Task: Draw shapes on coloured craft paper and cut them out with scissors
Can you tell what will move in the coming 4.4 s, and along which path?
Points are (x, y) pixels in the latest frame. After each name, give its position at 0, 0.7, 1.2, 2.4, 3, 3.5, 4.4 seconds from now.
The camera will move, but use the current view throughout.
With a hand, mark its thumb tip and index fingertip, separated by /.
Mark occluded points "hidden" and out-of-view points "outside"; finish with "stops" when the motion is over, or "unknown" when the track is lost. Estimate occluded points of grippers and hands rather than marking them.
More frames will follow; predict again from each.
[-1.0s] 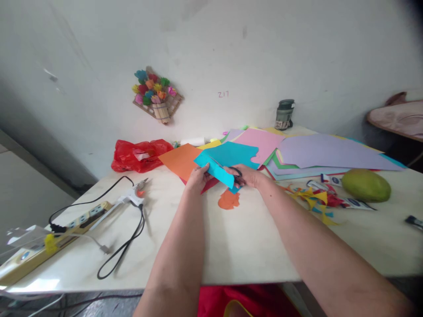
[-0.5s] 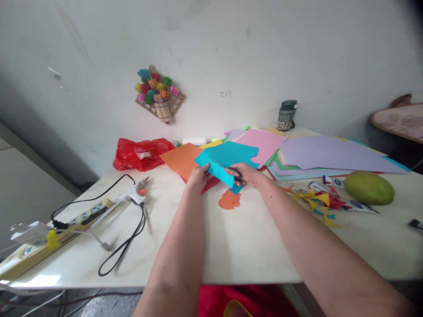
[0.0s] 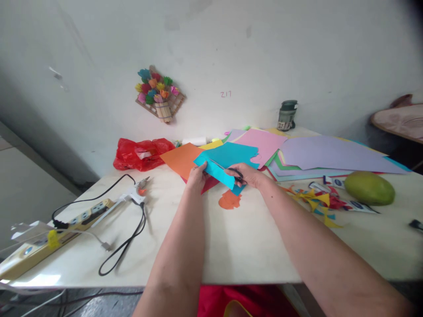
large blue paper sheet: (231, 156) (232, 156) (232, 156) (234, 155) (235, 155) (237, 155) (243, 153)
left hand: (208, 161)/(207, 160) (212, 161)/(212, 162) (213, 161)/(213, 162) (213, 161)/(213, 162) (213, 162)/(213, 161) (212, 161)/(212, 162) (216, 162)/(216, 163)

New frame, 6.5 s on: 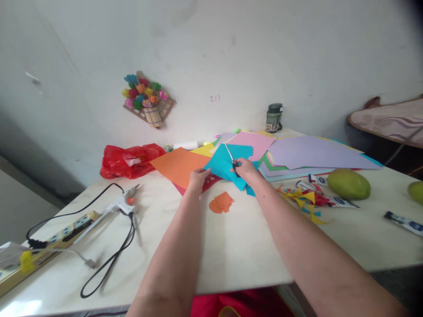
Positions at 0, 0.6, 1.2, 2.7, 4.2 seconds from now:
large blue paper sheet: (228, 161) (195, 149) hidden (175, 166) (175, 166)
blue paper strip: (237, 179) (233, 172) (232, 172) (216, 173) (212, 183)
left hand: (212, 168)/(210, 172) (182, 169)/(181, 170) unknown
right hand: (230, 170)/(232, 164) (233, 163)/(234, 156) (231, 165)/(232, 157) (225, 161)/(228, 156) (226, 166)/(228, 158)

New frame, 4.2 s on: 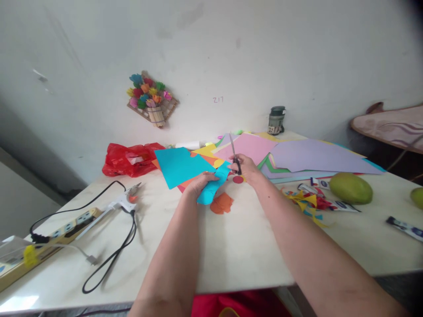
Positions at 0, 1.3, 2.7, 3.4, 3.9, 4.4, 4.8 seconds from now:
black-handled scissors: (236, 159) hidden (223, 177) stops
blue paper strip: (214, 183) (213, 167) (205, 163) (207, 164) (206, 165) stops
left hand: (217, 176)/(218, 175) (213, 165)/(214, 164) (202, 165)/(202, 163) (204, 165)/(204, 163) (204, 166)/(204, 164) (208, 168)/(208, 164) (207, 169)/(206, 167)

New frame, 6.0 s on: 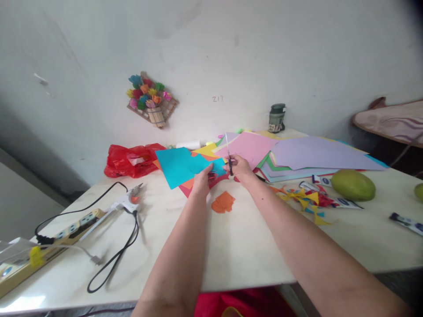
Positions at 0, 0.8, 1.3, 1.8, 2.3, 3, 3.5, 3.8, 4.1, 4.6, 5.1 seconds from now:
black-handled scissors: (230, 162) (225, 169) (224, 175) (223, 175) (223, 175) (222, 175) (222, 175) (223, 175) stops
blue paper strip: (215, 168) (205, 161) (206, 163) stops
left hand: (214, 163)/(212, 167) (201, 164)/(200, 167) (202, 165)/(203, 164) (204, 165)/(204, 165) (204, 166)/(204, 165) (204, 166)/(204, 166) (204, 167)/(203, 166) (207, 166)/(207, 166) (209, 167)/(208, 166) (201, 167)/(201, 166) (199, 170)/(199, 170)
right hand: (223, 165)/(225, 158) (218, 168)/(222, 176) (214, 172)/(221, 179) (212, 173)/(221, 179) (212, 174)/(221, 180) (212, 175)/(220, 179) (212, 177)/(221, 179) (213, 173)/(221, 178) (214, 171)/(221, 178) (215, 172)/(222, 175) (216, 175)/(223, 177)

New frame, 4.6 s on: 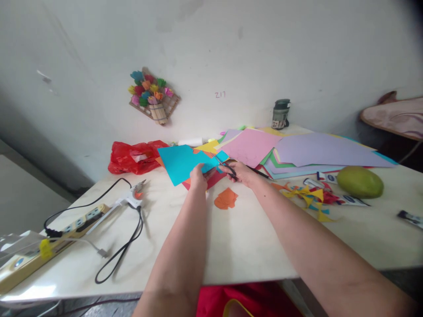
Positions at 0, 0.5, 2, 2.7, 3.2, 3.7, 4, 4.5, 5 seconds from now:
left hand: (204, 163)/(204, 163) (202, 166)/(202, 166) (207, 163)/(204, 165) (208, 163)/(205, 165) (208, 163)/(204, 165) (207, 162)/(204, 164) (210, 163)/(207, 164) (213, 164)/(210, 166) (213, 168)/(211, 169)

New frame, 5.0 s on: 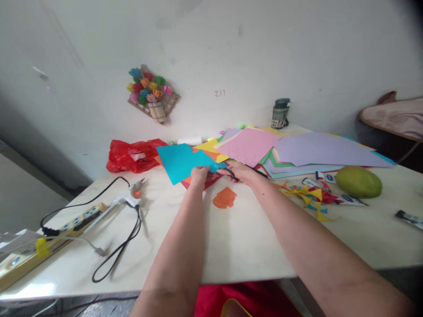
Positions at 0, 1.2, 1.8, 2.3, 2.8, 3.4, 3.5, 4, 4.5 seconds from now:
black-handled scissors: (229, 172) (229, 159) (226, 161) (235, 157) (242, 155) (245, 153) (246, 153) (247, 153) (261, 148)
stack of small blue paper squares: hidden (220, 168) (217, 169) (215, 164) (227, 182) (227, 193) stops
left hand: (212, 167)/(210, 168) (216, 166)/(214, 168) (220, 172)/(214, 166) (219, 166)/(213, 169) (228, 177)/(220, 180) (225, 179)/(224, 177) (223, 179)/(224, 174) (213, 172)/(214, 170) (219, 173)/(217, 167)
right hand: (216, 172)/(226, 173) (225, 162)/(229, 160) (222, 166)/(223, 162) (230, 158)/(231, 157) (237, 154)/(237, 156) (241, 152)/(242, 154) (241, 152)/(242, 154) (241, 152)/(241, 153) (255, 153)/(260, 150)

